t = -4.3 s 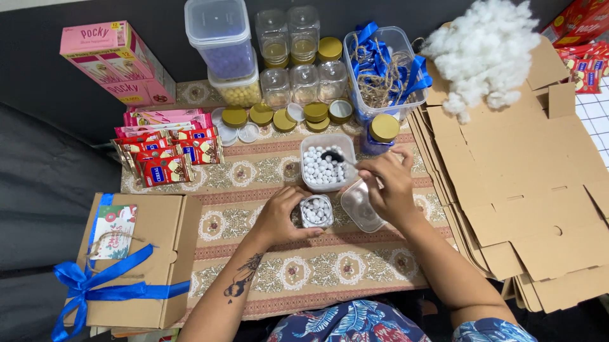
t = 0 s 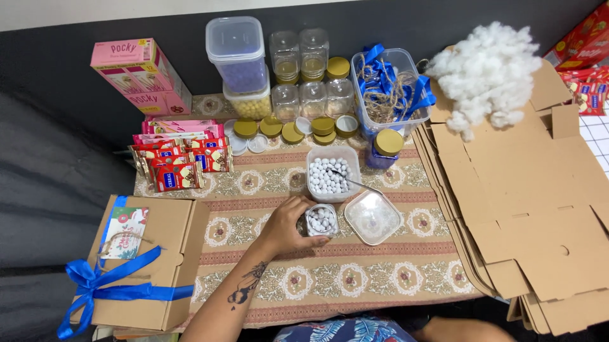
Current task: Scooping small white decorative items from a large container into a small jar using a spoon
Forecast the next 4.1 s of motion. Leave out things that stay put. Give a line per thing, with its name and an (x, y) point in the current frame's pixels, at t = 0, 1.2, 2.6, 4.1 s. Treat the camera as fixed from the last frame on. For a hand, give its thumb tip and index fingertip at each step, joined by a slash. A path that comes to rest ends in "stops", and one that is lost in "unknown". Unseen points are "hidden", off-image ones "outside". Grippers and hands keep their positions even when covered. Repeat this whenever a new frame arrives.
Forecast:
dark metal spoon: (352, 181) (361, 164) (355, 172) (362, 169)
right hand: outside/(403, 328) (386, 148)/(375, 158) (377, 162)/(370, 168) (387, 170)/(378, 170)

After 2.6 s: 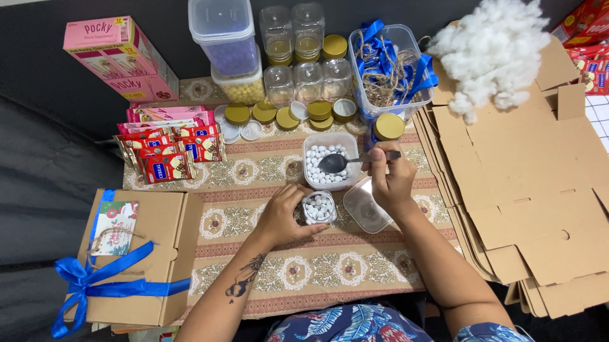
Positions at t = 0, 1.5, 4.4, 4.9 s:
right hand: (379, 149)/(372, 155) (390, 158)/(380, 158) (389, 166)/(379, 162) (378, 146)/(369, 152)

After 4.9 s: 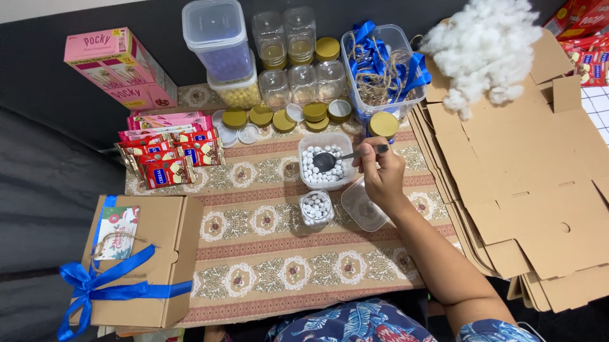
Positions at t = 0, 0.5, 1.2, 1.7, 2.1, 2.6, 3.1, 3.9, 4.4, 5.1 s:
dark metal spoon: (346, 157) (346, 163) (359, 163) (349, 161) (348, 165) (343, 165) (348, 163) (350, 172) (346, 170) (340, 165)
right hand: (366, 144)/(359, 151) (368, 142)/(362, 152) (393, 140)/(379, 151) (366, 155)/(361, 158) (372, 153)/(360, 158) (364, 151)/(353, 160) (375, 142)/(363, 153) (385, 154)/(372, 160) (357, 168)/(361, 167) (357, 158)/(353, 160)

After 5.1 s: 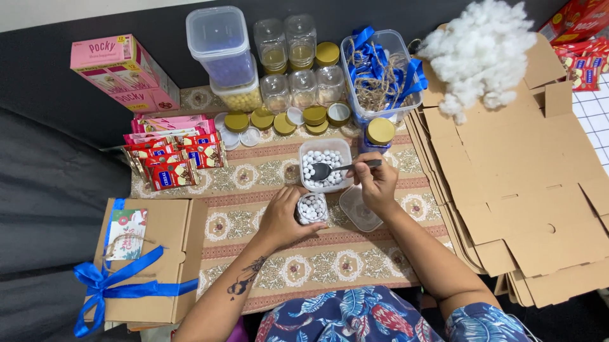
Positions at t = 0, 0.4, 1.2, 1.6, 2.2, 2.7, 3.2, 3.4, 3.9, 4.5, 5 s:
dark metal spoon: (342, 168) (351, 164) (353, 186) (343, 156) (338, 154) (349, 153) (353, 159) (349, 161) (344, 153) (345, 153) (341, 157)
right hand: (357, 162)/(353, 164) (379, 155)/(368, 157) (383, 186)/(368, 186) (353, 148)/(350, 150) (358, 131)/(349, 142) (375, 123)/(364, 134) (380, 151)/(365, 153) (359, 161)/(352, 160) (359, 133)/(349, 146) (366, 121)/(356, 137) (361, 123)/(350, 139)

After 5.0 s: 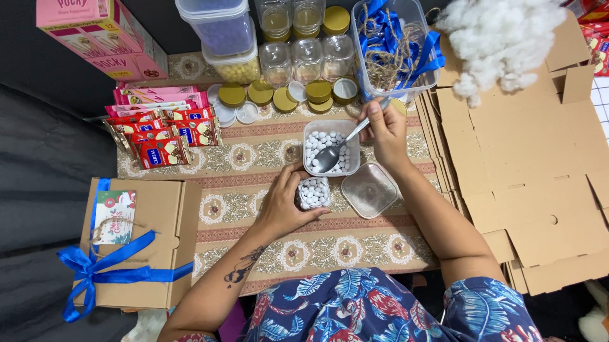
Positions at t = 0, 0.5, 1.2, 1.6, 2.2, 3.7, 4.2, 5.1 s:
dark metal spoon: (347, 139) (347, 158) (350, 133) (356, 130) (356, 155) (351, 153) (358, 138) (357, 129)
right hand: (373, 102)/(359, 118) (365, 146)/(353, 150) (375, 106)/(363, 120) (388, 95)/(373, 109) (379, 155)/(365, 153) (370, 131)/(360, 142) (366, 135)/(362, 131) (385, 95)/(370, 110)

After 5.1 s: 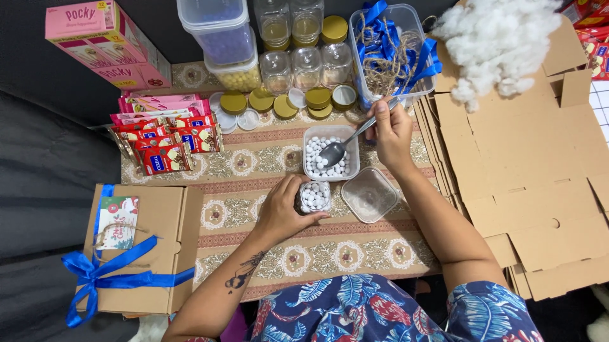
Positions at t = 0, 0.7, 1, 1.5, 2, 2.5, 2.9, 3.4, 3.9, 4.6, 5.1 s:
dark metal spoon: (355, 135) (356, 159) (344, 141) (344, 145) (352, 137) (361, 131) (360, 150) (351, 171) (348, 139) (352, 135) (353, 158)
right hand: (382, 101)/(367, 116) (380, 164)/(366, 157) (347, 146)/(345, 140) (346, 129)/(346, 141) (366, 117)/(358, 130) (391, 98)/(374, 115) (390, 118)/(371, 135) (371, 168)/(360, 171) (368, 120)/(359, 130) (382, 102)/(365, 116) (380, 136)/(365, 148)

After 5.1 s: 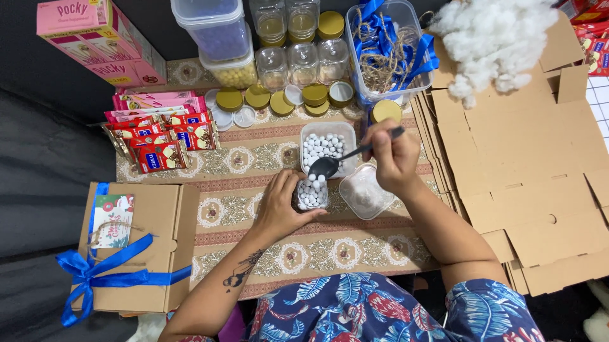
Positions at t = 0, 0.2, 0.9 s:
dark metal spoon: (350, 154) (348, 161) (344, 133)
right hand: (378, 132)/(362, 145) (372, 153)/(360, 158) (365, 107)/(354, 122)

